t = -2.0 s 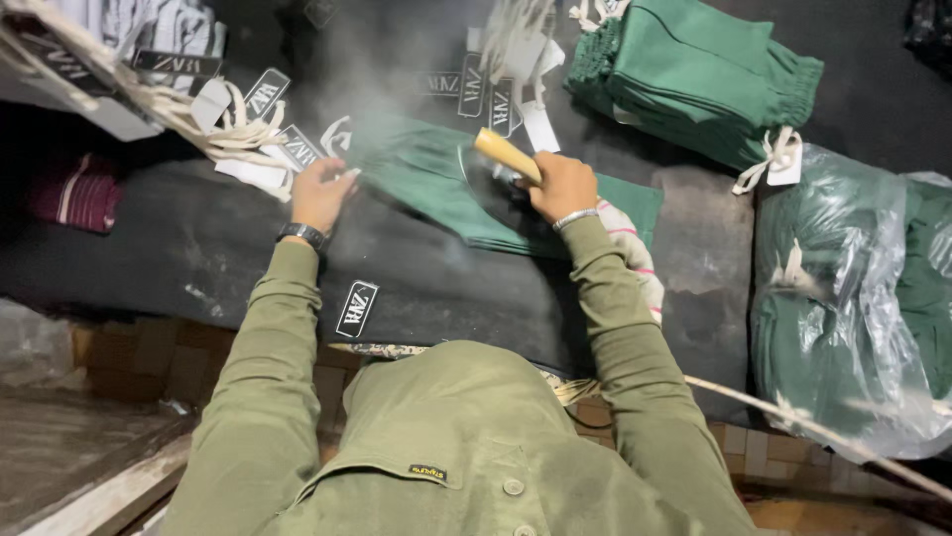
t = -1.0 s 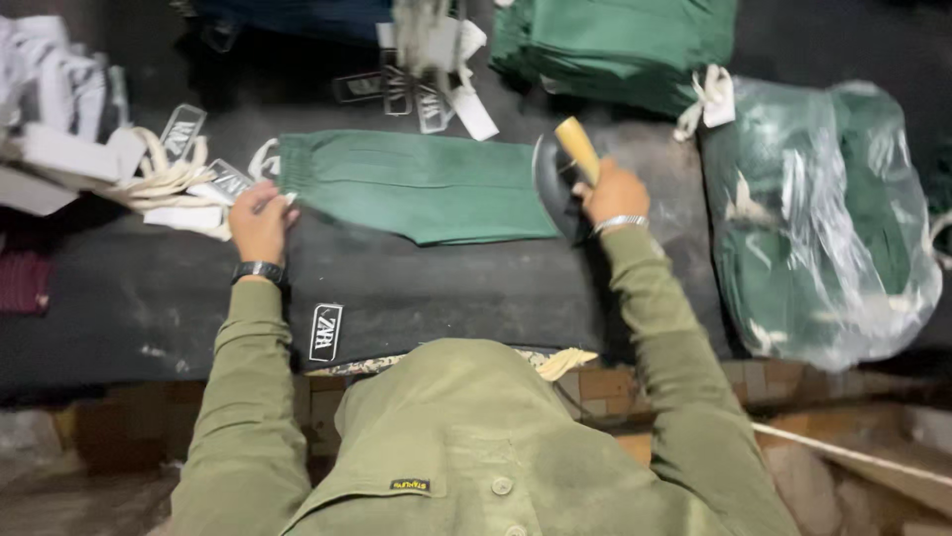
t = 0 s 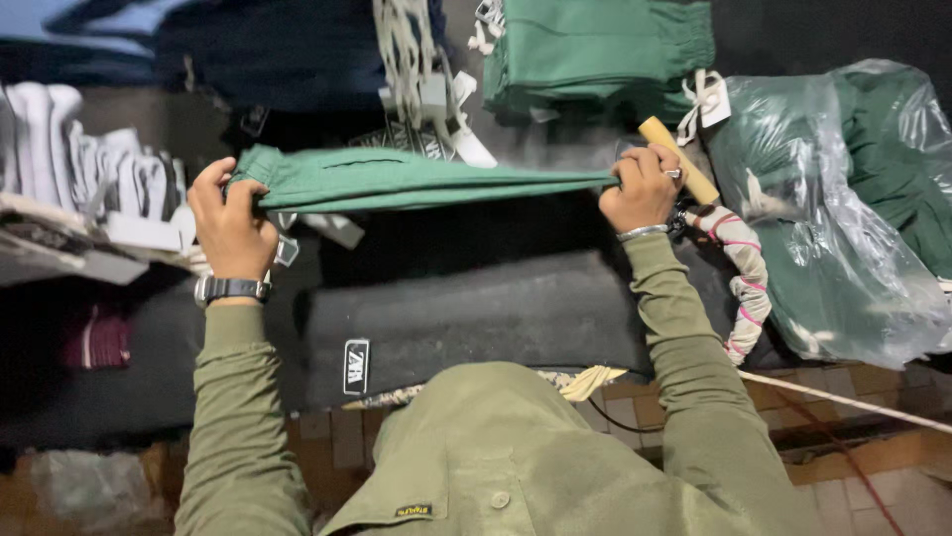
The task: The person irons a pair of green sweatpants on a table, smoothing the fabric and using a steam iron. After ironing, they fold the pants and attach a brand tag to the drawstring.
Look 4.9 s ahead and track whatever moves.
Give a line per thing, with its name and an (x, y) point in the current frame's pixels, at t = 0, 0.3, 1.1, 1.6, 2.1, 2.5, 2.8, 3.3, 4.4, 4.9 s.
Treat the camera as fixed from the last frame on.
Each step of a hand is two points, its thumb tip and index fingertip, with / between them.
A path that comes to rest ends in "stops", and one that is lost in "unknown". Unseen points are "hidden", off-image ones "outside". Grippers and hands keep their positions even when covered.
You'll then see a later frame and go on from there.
steam iron with wooden handle: (666, 171) (666, 171) (666, 171) (666, 171) (614, 202) (454, 236) (421, 223) (335, 289) (597, 252) (583, 274)
green sweatpants: (424, 182) (446, 234) (402, 263) (402, 263) (402, 263) (402, 263) (383, 280) (421, 270) outside (272, 391)
left hand: (257, 218)/(262, 195) (296, 295)/(298, 273) (291, 314)/(286, 306) (335, 339)/(327, 316) (352, 349)/(334, 314) (321, 348)/(305, 327) (226, 348)/(211, 340) (221, 350)/(214, 341) outside outside
right hand: (618, 181)/(614, 175) (602, 265)/(601, 252) (515, 271)/(522, 261) (539, 249)/(566, 211) (571, 243)/(589, 224) (420, 280)/(429, 260) (387, 267)/(402, 245) (316, 333)/(319, 310) (594, 262)/(626, 249) (520, 308)/(553, 311)

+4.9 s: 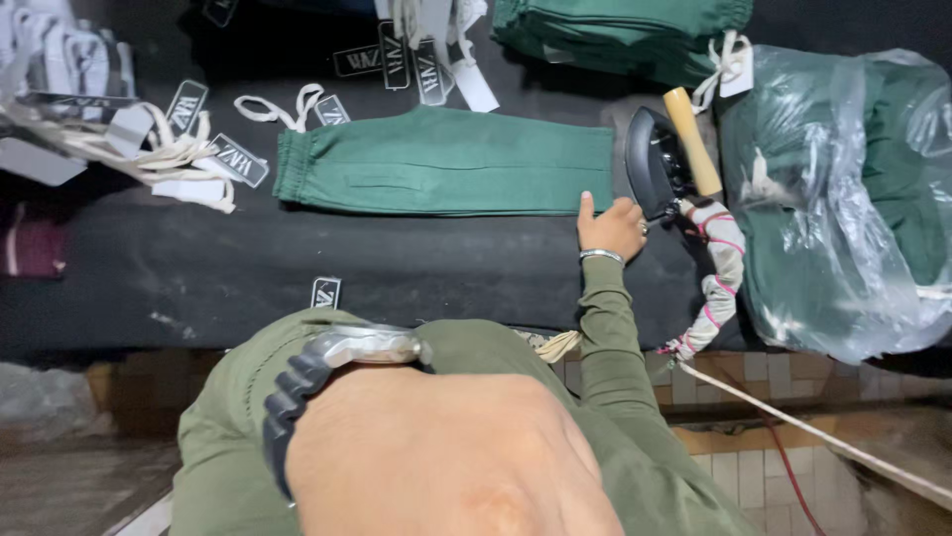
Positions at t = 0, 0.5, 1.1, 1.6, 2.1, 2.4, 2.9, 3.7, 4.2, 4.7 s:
green sweatpants: (443, 164) (402, 155) (394, 156) (426, 157) (405, 156) (406, 145) (405, 152) (410, 154) (471, 153) (497, 148)
left hand: outside/(458, 532) outside/(442, 531) outside/(435, 509) (434, 150)/(422, 154) (449, 200)/(427, 197) (438, 172)/(424, 169) (429, 186)/(417, 162) (469, 205)/(464, 172) (521, 168)/(522, 161) (390, 165)/(382, 159)
right hand: (586, 198)/(616, 204) (488, 181)/(504, 159) (467, 172)/(497, 127) (505, 220)/(531, 183) (505, 215)/(526, 182) (505, 211)/(529, 175) (503, 216)/(529, 167) (504, 184)/(515, 161) (527, 165)/(491, 152) (619, 158)/(591, 154)

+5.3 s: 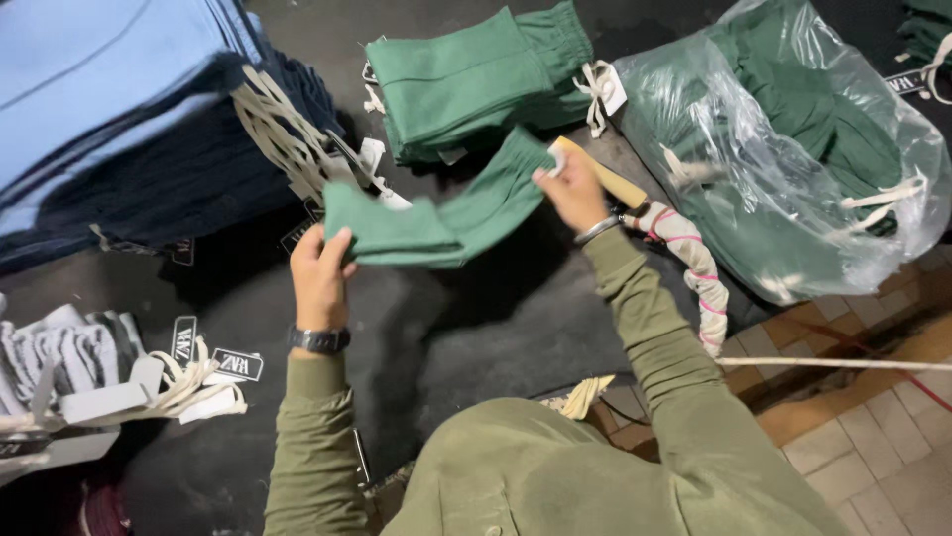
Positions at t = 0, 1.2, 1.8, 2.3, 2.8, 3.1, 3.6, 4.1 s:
green sweatpants: (443, 223) (468, 97) stops
green sweatpants: hidden (794, 108) (875, 30) (410, 318) (417, 330) (392, 349) (295, 297) (321, 289)
left hand: (344, 231)/(342, 243) (459, 327)/(455, 316) (434, 308)/(432, 296) (293, 359)/(287, 353) (390, 336)/(378, 277) (399, 300)/(366, 263) (237, 399)/(122, 332) unknown
right hand: (531, 166)/(539, 148) (804, 152)/(851, 154) (849, 40)/(895, 27) (547, 279)/(551, 267) (428, 298)/(415, 274) (414, 307)/(407, 265) (427, 325)/(422, 299) (530, 202)/(540, 192)

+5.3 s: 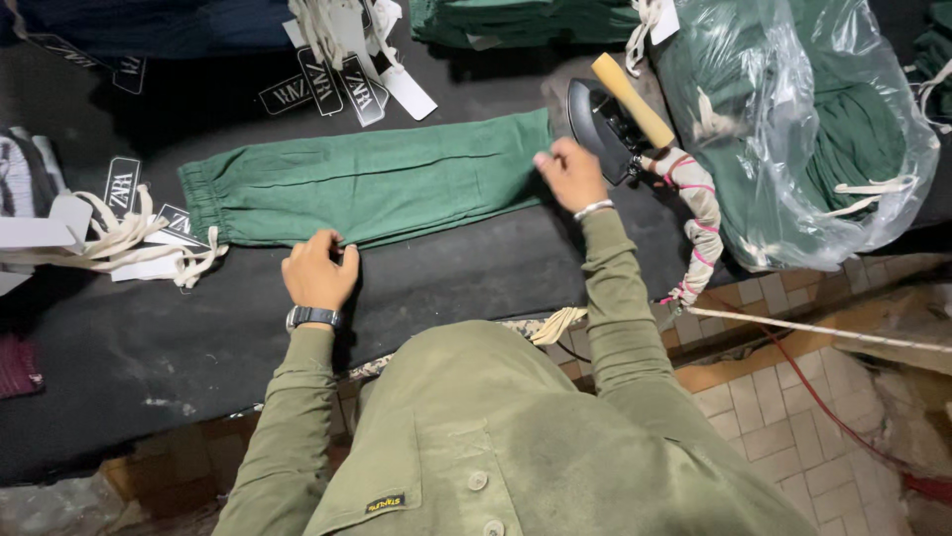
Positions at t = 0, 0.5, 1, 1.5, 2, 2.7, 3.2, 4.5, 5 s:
steam iron with wooden handle: (613, 122) (613, 122) (613, 122) (613, 122) (613, 122) (610, 108) (505, 119) (405, 154) (296, 174)
green sweatpants: (372, 185) (372, 183) (408, 206) (347, 143) (377, 171) (377, 171) (377, 171) (355, 178) (419, 171)
left hand: (350, 246)/(339, 242) (339, 245)/(330, 243) (243, 191)/(233, 182) (303, 208)/(291, 203) (357, 241)/(346, 238) (361, 240)/(350, 240) (361, 237)/(351, 236) (226, 195)/(211, 199) (229, 207)/(222, 211)
right hand: (537, 158)/(554, 164) (542, 176)/(562, 164) (564, 120)/(565, 108) (529, 111)/(518, 101) (491, 143)/(502, 104) (618, 104)/(641, 89) (515, 122)/(529, 106) (425, 154)/(433, 143) (330, 167)/(328, 151)

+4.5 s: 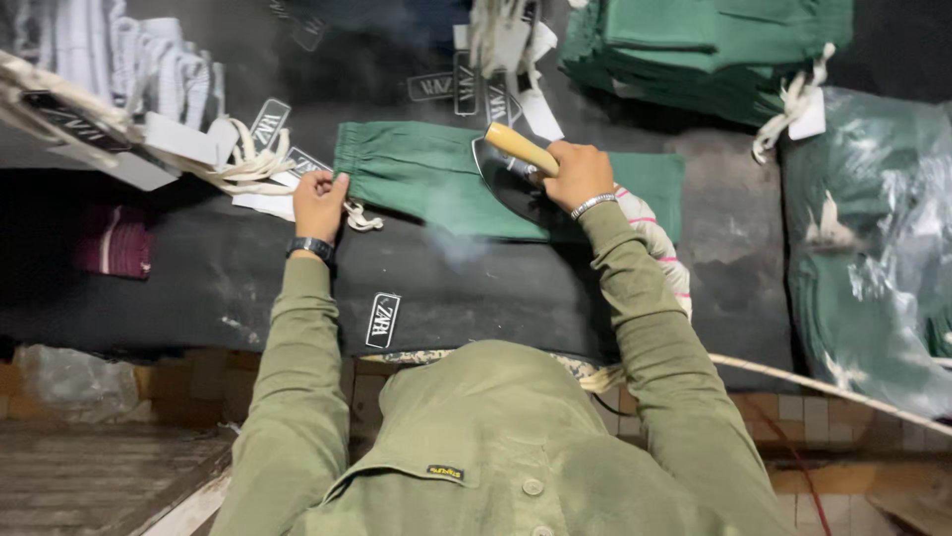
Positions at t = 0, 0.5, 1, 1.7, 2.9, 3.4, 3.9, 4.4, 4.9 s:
steam iron with wooden handle: (521, 173) (415, 161) (462, 211) (738, 181) (721, 197) (721, 197) (721, 197) (714, 190) (637, 192)
green sweatpants: (469, 182) (529, 192) (509, 171) (503, 182) (492, 186) (484, 188) (476, 181) stops
left hand: (351, 162)/(336, 161) (349, 173)/(341, 174) (343, 165)/(340, 166) (383, 149)/(379, 109) (317, 200)/(303, 178) (312, 180)/(285, 168) (398, 207)/(387, 202) (408, 218)/(394, 193) (421, 205)/(394, 184)
right hand: (537, 178)/(549, 170) (446, 164)/(450, 149) (490, 218)/(501, 204) (748, 186)/(763, 180) (666, 247)/(668, 235) (653, 240)/(660, 248) (584, 202)/(608, 166) (729, 187)/(776, 167) (666, 198)/(674, 181)

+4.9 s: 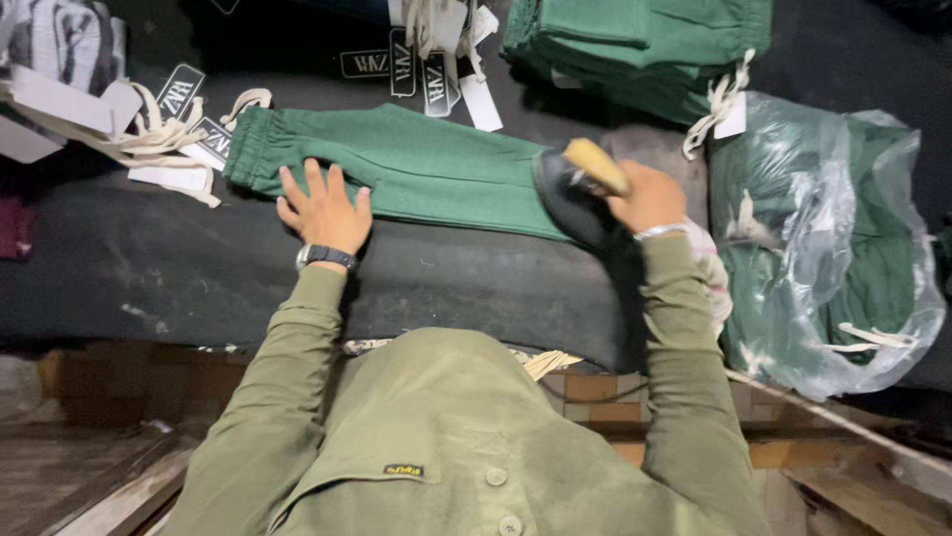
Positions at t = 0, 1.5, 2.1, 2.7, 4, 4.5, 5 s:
steam iron with wooden handle: (583, 188) (396, 170) (411, 149) (600, 191) (558, 175) (552, 174) (550, 175)
green sweatpants: (424, 168) (395, 152) (412, 172) stops
left hand: (365, 193)/(337, 170) (249, 155)/(230, 153) (225, 164)/(210, 167) (336, 192)/(340, 173) (295, 178)/(305, 174) (309, 163)/(310, 150) (303, 167)/(320, 162)
right hand: (610, 194)/(618, 178) (419, 175)/(423, 149) (422, 168)/(432, 145) (620, 191)/(639, 186) (578, 170)/(599, 164) (572, 171)/(593, 164) (570, 173)/(590, 164)

